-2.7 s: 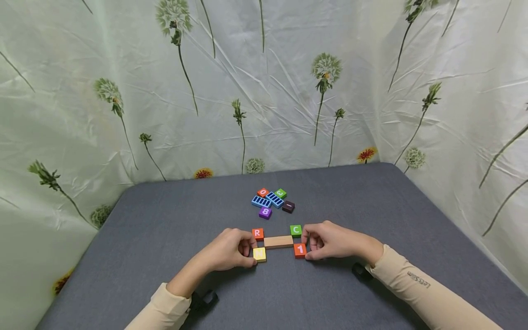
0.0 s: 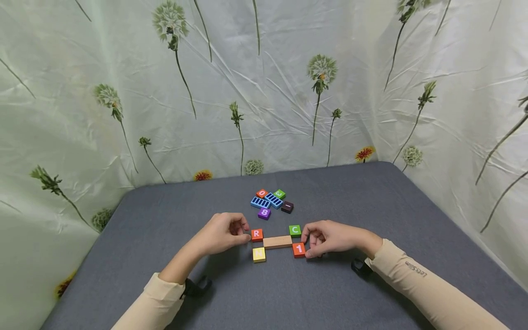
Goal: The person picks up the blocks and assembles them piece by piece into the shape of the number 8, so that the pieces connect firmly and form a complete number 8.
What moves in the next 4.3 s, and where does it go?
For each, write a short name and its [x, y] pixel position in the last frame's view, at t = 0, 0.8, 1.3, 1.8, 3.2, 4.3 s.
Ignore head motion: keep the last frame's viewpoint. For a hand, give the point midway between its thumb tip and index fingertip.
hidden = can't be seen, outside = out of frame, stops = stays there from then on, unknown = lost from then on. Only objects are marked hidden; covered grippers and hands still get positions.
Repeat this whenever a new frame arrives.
purple block with a white 8: [264, 214] [265, 214] [265, 214] [264, 215] [254, 217] [253, 217]
left hand: [245, 238] [260, 214] [262, 214] [260, 216] [252, 221] [250, 221]

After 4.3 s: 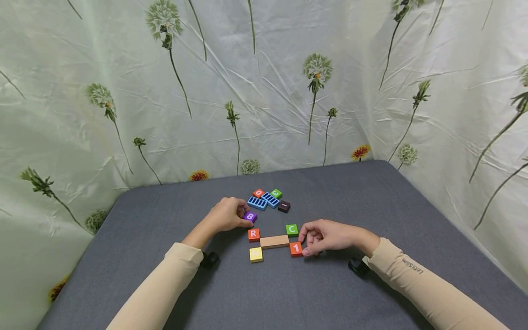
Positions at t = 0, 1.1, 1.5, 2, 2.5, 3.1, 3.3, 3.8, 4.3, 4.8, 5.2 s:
purple block with a white 8: [250, 217] [249, 217] [252, 221] [262, 238] [267, 260] [265, 279] [265, 283] [265, 281] [264, 278] [264, 273] [264, 270]
left hand: [247, 221] [247, 221] [250, 227] [260, 243] [265, 267] [263, 287] [264, 290] [264, 292] [259, 289] [258, 284] [259, 280]

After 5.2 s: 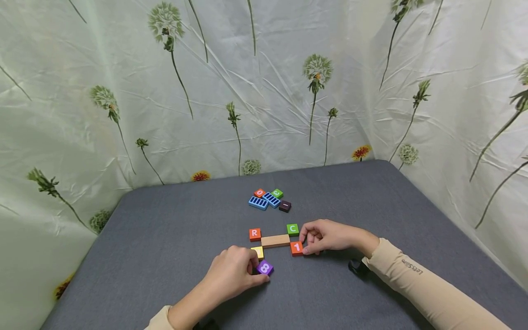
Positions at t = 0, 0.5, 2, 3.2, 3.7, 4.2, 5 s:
right hand: [302, 250] [302, 250] [302, 250] [295, 214] [290, 207] [282, 206] [285, 207]

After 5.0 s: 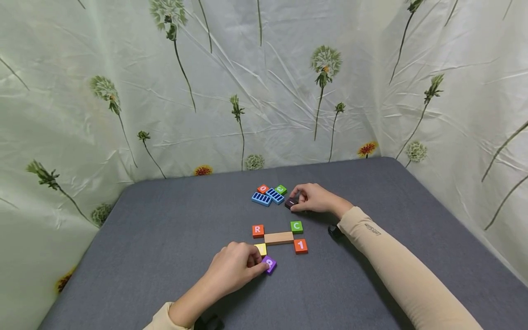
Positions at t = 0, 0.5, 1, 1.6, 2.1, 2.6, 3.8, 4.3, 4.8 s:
dark brown block with a white dash: [291, 204] [297, 204] [302, 207] [304, 215] [303, 223] [299, 233] [300, 263] stops
right hand: [289, 205] [294, 206] [300, 208] [303, 217] [302, 226] [298, 236] [297, 266] [299, 268] [304, 272]

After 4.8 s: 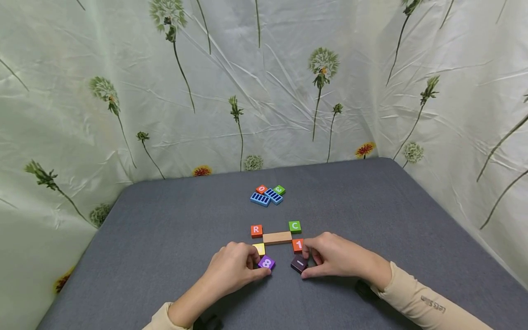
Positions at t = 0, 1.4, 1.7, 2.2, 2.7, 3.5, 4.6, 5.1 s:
right hand: [302, 271] [298, 268] [297, 267] [298, 268] [299, 268] [300, 268] [286, 210] [283, 204]

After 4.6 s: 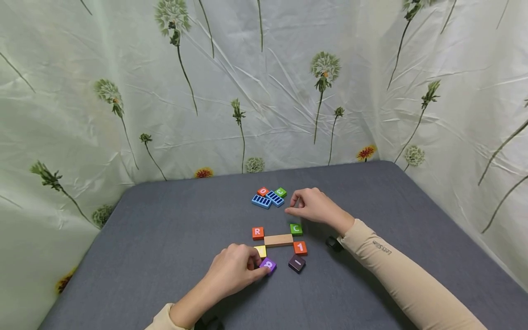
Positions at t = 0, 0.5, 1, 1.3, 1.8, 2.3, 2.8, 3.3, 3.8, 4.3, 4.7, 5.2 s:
blue striped rectangular block: [275, 198] [275, 198] [275, 198] [275, 198] [274, 198] [274, 198] [276, 198] [278, 199] [282, 202] [283, 213] [285, 224] [287, 241]
right hand: [288, 212] [284, 206] [284, 205] [282, 205] [281, 205] [279, 206] [282, 206] [285, 205] [289, 209] [291, 220] [294, 230] [299, 245]

